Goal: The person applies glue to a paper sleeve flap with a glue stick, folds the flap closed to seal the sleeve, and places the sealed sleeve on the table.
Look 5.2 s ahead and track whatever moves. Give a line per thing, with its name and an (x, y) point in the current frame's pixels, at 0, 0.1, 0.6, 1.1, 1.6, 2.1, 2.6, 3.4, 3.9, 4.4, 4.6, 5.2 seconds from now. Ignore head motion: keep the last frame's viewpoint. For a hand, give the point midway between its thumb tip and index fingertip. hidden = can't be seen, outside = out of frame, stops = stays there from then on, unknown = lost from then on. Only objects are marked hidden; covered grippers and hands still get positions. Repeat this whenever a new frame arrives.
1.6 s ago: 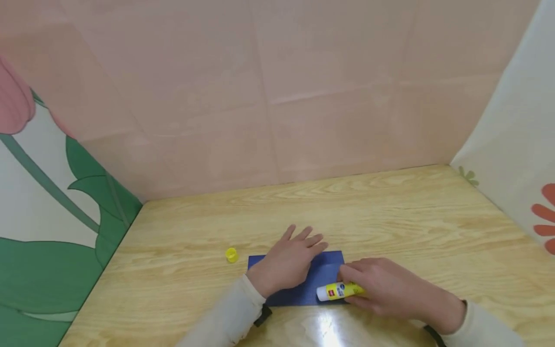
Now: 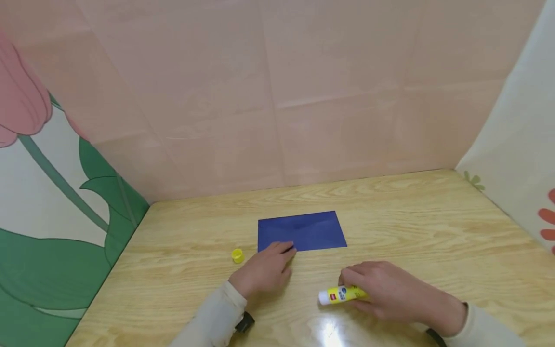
yellow glue stick: (343, 294) (343, 294) (340, 267) (321, 256) (319, 265) (314, 257) (314, 255) (311, 255) stops
left hand: (305, 259) (305, 258) (299, 272) (312, 255) (319, 266) (314, 261) (314, 258) stops
right hand: (356, 298) (356, 297) (354, 273) (331, 258) (328, 267) (336, 259) (341, 251) (337, 253) (340, 257) (334, 253) stops

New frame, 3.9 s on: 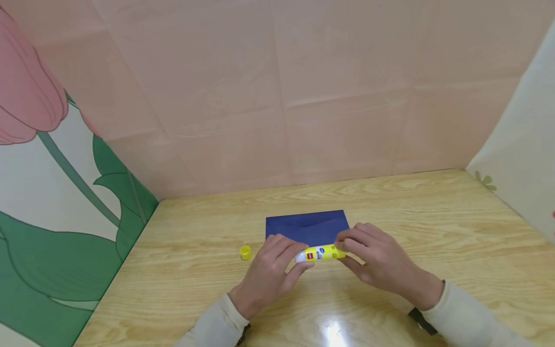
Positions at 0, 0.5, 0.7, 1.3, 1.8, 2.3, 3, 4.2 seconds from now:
yellow glue stick cap: (245, 253) (245, 253) (245, 253) (245, 253) (245, 253) (245, 253) (246, 251) (300, 256)
left hand: (321, 257) (319, 255) (319, 254) (318, 254) (321, 257) (304, 258) (259, 253) (316, 260)

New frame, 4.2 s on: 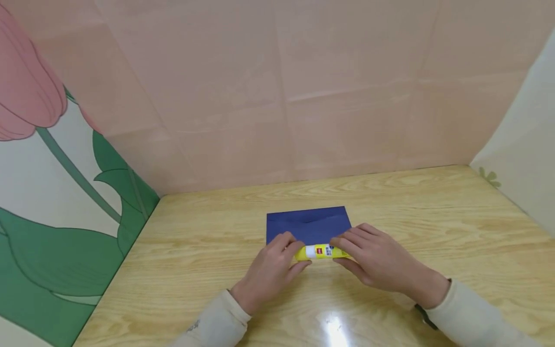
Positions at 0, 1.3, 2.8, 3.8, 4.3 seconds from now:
yellow glue stick: (330, 252) (330, 252) (327, 251) (366, 219) (363, 222)
yellow glue stick cap: (301, 254) (308, 254) (306, 249) (360, 210) (358, 210)
right hand: (344, 254) (344, 259) (338, 254) (377, 224) (374, 232)

